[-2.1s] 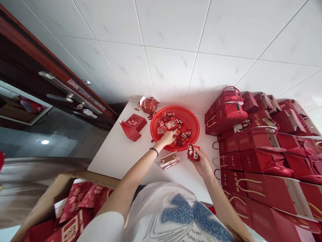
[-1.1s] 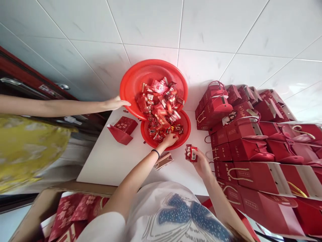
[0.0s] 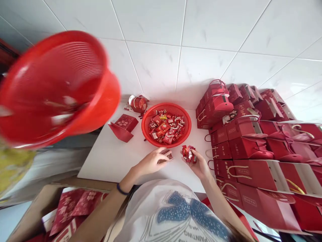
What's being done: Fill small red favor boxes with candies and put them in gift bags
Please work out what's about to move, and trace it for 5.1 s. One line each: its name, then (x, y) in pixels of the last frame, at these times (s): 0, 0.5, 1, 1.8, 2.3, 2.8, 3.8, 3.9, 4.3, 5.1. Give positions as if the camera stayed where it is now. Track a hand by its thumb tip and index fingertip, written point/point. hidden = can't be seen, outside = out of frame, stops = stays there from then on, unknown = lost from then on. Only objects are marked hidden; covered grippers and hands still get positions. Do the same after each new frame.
red and cream favor box with cartoon couple: (166, 156) (172, 157) (175, 158) (175, 158) (175, 158) (175, 160) (174, 163) (176, 162) (174, 164) (278, 66)
handful of red wrapped candies: (189, 154) (185, 154) (184, 158) (180, 155) (182, 153) hidden hidden hidden hidden hidden
left hand: (168, 162)/(171, 164) (172, 158)/(178, 153) (179, 163)/(181, 149) (178, 161)/(181, 150) unknown
right hand: (191, 150)/(188, 148) (184, 151)/(183, 150) (180, 155)/(183, 157) (176, 153)/(174, 151) (184, 146)/(179, 146) (185, 151)/(183, 149) (182, 159)/(179, 157) (182, 159)/(180, 157) (180, 161)/(177, 161) (295, 60)/(287, 74)

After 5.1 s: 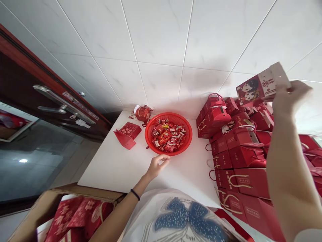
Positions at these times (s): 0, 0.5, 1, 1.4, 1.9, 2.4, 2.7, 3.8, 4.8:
red and cream favor box with cartoon couple: (262, 85) (246, 94) stops
red favor box with cartoon couple: (124, 140) (124, 140) (124, 140) (124, 140) (124, 140) (136, 151) (146, 161) (168, 174) (166, 163)
left hand: (169, 160)/(170, 160) (164, 161)/(167, 162) (164, 162)/(166, 162) (160, 159)/(162, 159) (120, 140)/(114, 138) unknown
right hand: (277, 81)/(273, 91) (253, 87)/(257, 93) (248, 85)/(266, 86) (256, 82)/(274, 83) (189, 131)/(188, 130) (184, 160)/(183, 162) (170, 159)/(171, 151) (172, 174)/(170, 173) (173, 144)/(172, 139)

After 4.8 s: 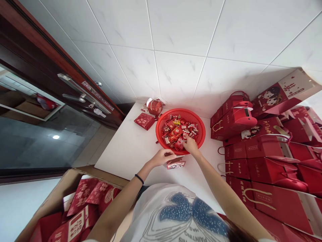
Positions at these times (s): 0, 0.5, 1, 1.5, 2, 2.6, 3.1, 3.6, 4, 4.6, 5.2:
handful of candies with pink-red packet: (183, 139) (183, 140) (200, 148) (195, 155) (198, 155) (197, 156) (197, 153) (201, 156) (200, 155) (197, 155) (200, 159)
left hand: (177, 156)/(175, 158) (174, 141)/(173, 143) (175, 141)/(178, 138) (178, 135)/(174, 126) (167, 134)/(169, 125) (182, 145)/(182, 145) (192, 145)/(192, 147) (184, 141)/(181, 138) (185, 145)/(183, 140) (190, 145)/(194, 144) (174, 156)/(177, 155)
right hand: (184, 142)/(183, 137) (179, 142)/(188, 131) (199, 145)/(199, 143) (196, 150)/(194, 148) (197, 151)/(194, 149) (196, 152)/(194, 151) (195, 149)/(194, 145) (198, 153)/(199, 152) (197, 153)/(198, 151) (196, 153)/(194, 150) (198, 157)/(195, 155)

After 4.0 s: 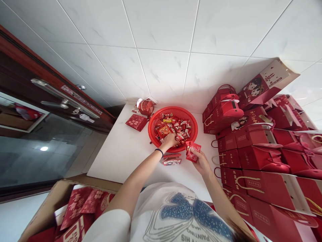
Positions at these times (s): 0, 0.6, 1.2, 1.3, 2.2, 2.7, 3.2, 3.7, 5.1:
handful of candies with pink-red packet: (193, 151) (189, 151) (193, 155) (192, 155) (181, 155) (177, 159) (182, 154) hidden hidden
left hand: (178, 143)/(176, 138) (181, 142)/(186, 140) (168, 155)/(170, 153) (169, 157)/(171, 153) (173, 165)/(173, 152) (172, 166)/(171, 152) (172, 166)/(172, 153) (172, 166)/(172, 153) (168, 156)/(168, 145)
right hand: (190, 149)/(190, 147) (188, 149)/(186, 146) (190, 153)/(188, 151) (189, 154)/(187, 152) (178, 156)/(177, 156) (177, 161)/(172, 158) (178, 157)/(175, 155) unknown

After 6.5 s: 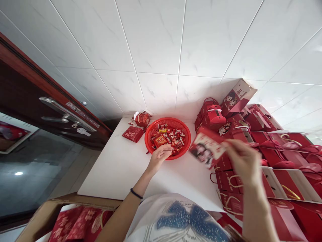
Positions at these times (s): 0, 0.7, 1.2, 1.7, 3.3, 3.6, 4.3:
red favor box with cartoon couple: (207, 148) (258, 90) (260, 90) (262, 89) (258, 78) (256, 83) (255, 92)
left hand: (171, 153)/(171, 149) (160, 154)/(159, 154) (162, 153)/(161, 153) (164, 155)/(164, 154) (239, 106)/(228, 102) (234, 107)/(228, 103) (236, 110)/(229, 101)
right hand: (222, 144)/(221, 144) (264, 90)/(260, 92) (263, 90)/(267, 92) (263, 93)/(268, 85) (248, 84)/(254, 81) (256, 84)/(253, 86) (257, 90)/(266, 90)

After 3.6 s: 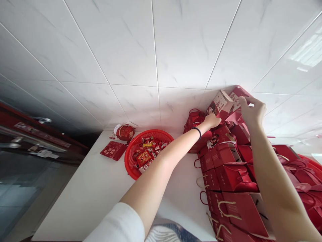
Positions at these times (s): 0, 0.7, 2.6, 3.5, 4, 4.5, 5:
red favor box with cartoon couple: (239, 98) (239, 107) (235, 111) stops
red floral favor box: (113, 150) (113, 150) (115, 150) (137, 211) (145, 198) (151, 199) (150, 199)
left hand: (220, 121)/(215, 115) (222, 124)/(215, 113) (114, 156)/(109, 161) (140, 195)/(144, 200) (135, 194)/(137, 187) (145, 196)/(148, 195) (143, 200)/(145, 197)
right hand: (239, 98)/(237, 100) (242, 105)/(250, 104) (157, 205)/(160, 205) (149, 198)/(153, 197) (151, 196)/(154, 198) (157, 176)/(159, 182) (156, 159)/(157, 154)

